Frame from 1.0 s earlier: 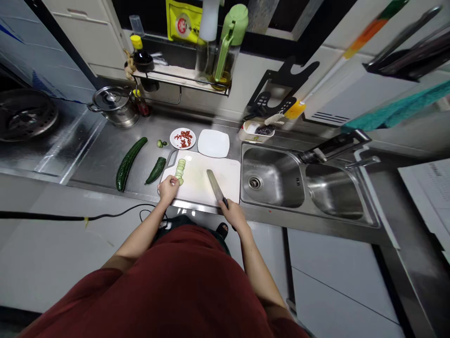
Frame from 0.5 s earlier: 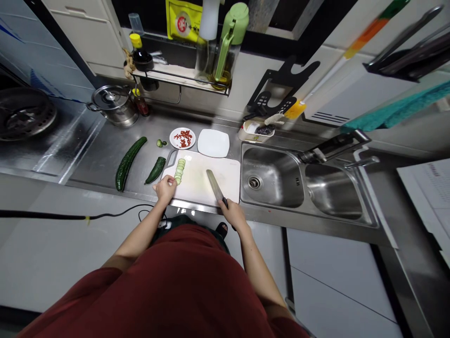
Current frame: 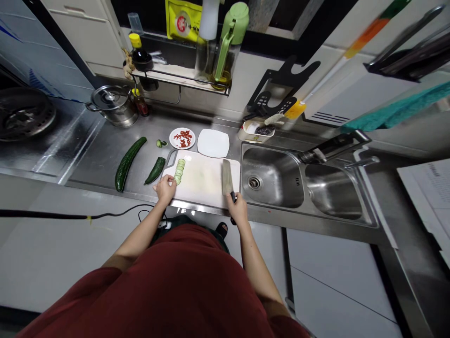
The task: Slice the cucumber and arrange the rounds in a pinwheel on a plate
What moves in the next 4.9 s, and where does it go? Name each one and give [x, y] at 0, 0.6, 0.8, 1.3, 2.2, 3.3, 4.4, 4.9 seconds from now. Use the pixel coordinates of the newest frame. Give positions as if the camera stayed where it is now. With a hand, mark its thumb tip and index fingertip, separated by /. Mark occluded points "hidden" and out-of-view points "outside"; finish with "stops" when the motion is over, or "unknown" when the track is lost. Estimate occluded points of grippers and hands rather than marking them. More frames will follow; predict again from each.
white squarish plate: [213, 143] [213, 143] [213, 143] [213, 143] [214, 142] [214, 145] [206, 171] [205, 174]
left hand: [174, 181]/[173, 180] [174, 181]/[174, 179] [173, 181]/[173, 179] [188, 172]/[188, 169] [201, 154]/[198, 151] [196, 150]/[195, 153] [188, 184]/[186, 184] [188, 188]/[185, 188]
right hand: [228, 193]/[230, 198] [232, 186]/[232, 193] [232, 188]/[234, 194] [232, 189]/[237, 192] [228, 155]/[230, 157] [228, 154]/[230, 157] [220, 185]/[222, 187] [217, 190]/[220, 192]

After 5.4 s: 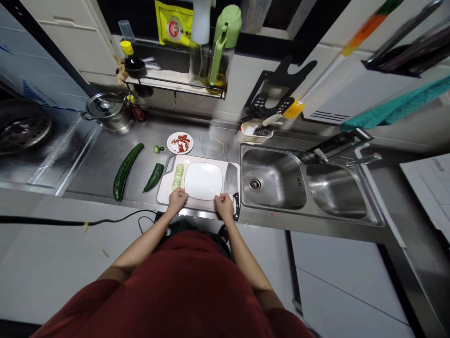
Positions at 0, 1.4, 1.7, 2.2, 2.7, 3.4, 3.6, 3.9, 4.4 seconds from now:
cucumber slice: hidden [176, 186] [192, 177] [202, 176] [203, 176] [202, 172] [203, 171] [204, 169] [204, 167]
left hand: [187, 195]/[184, 194] [176, 189]/[174, 189] [190, 178]/[187, 176] [203, 174]/[200, 172] [202, 170]/[200, 172] [203, 173]/[201, 166] [204, 172]/[201, 165] [203, 170]/[201, 163] [200, 168]/[203, 163]
right hand: [217, 196]/[220, 198] [218, 198]/[219, 200] [214, 183]/[215, 181] [206, 172]/[204, 173] [207, 173]/[206, 176] [207, 175]/[205, 176] [208, 173]/[206, 174] stops

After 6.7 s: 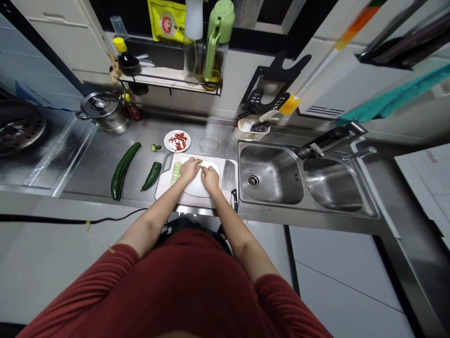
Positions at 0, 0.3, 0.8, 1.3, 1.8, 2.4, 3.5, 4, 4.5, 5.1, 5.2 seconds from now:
cucumber slice: hidden hidden hidden hidden [174, 183] [174, 183] [197, 171] [198, 173] [199, 172] [199, 168] [199, 167]
left hand: [200, 165]/[202, 161] [200, 166]/[202, 162] [199, 168]/[201, 163] [191, 183]/[192, 179] [173, 187]/[169, 183] [173, 187]/[170, 185] [194, 170]/[192, 167] [196, 172]/[195, 169] [191, 169]/[192, 172] [196, 168]/[196, 164] [196, 168]/[195, 161]
right hand: [203, 172]/[202, 168] [203, 171]/[202, 168] [203, 171]/[201, 168] [203, 174]/[202, 169] [205, 185]/[202, 182] [204, 186]/[202, 183] [202, 169]/[201, 166] [201, 170]/[200, 171] [203, 167]/[203, 169] [202, 169]/[202, 172] [202, 170]/[202, 173]

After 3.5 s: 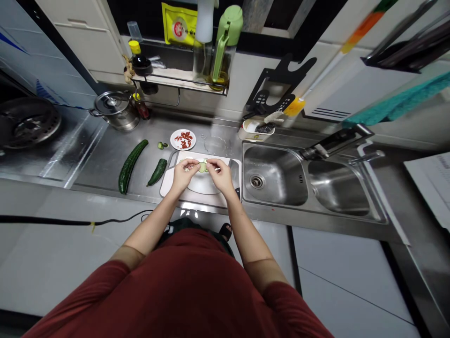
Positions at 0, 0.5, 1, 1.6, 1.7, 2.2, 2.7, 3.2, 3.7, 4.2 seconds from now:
left hand: [200, 165]/[198, 163] [202, 168]/[201, 165] [197, 164]/[198, 168] [202, 163]/[202, 160] [202, 163]/[201, 157] [206, 165]/[201, 153] [206, 164]/[202, 153] [206, 163]/[202, 159] [204, 167]/[201, 165] [201, 166]/[201, 165]

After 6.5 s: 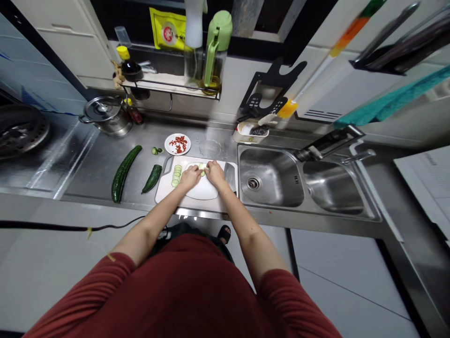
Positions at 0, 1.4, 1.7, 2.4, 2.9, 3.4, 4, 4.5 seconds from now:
cucumber slice: hidden hidden hidden hidden hidden [173, 184] [175, 183] [190, 179]
left hand: [200, 175]/[203, 172] [200, 175]/[203, 172] [200, 175]/[203, 173] [191, 173]/[196, 169] [182, 183]/[183, 180] [175, 186]/[171, 180] [174, 187]/[173, 180] [188, 179]/[184, 172]
right hand: [206, 169]/[206, 167] [205, 171]/[206, 168] [205, 172]/[206, 169] [206, 174]/[206, 172] [205, 186]/[203, 186] [204, 186]/[202, 186] [205, 187]/[203, 186] [206, 183]/[204, 182]

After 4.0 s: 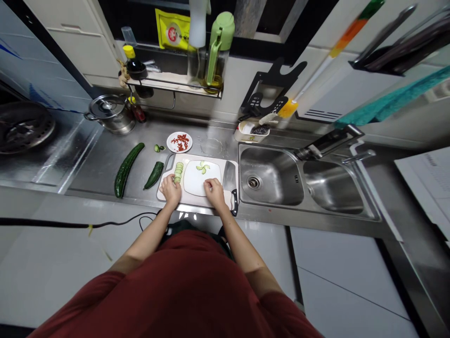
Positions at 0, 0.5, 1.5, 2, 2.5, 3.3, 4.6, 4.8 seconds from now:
cucumber slice: [176, 179] [192, 175] [204, 173] [205, 169] [205, 166] [211, 172] [214, 176] [214, 176]
left hand: [176, 183]/[174, 177] [189, 175]/[186, 168] [199, 170]/[195, 167] [205, 169]/[203, 166] [209, 170]/[205, 161] [213, 174]/[212, 164] [213, 175]/[215, 172] [213, 175]/[215, 172]
right hand: [206, 183]/[204, 183] [207, 179]/[205, 178] [208, 171]/[207, 172] [209, 170]/[207, 172] [211, 170]/[210, 172] [215, 174]/[214, 176] [217, 183]/[215, 180] [217, 183]/[215, 180]

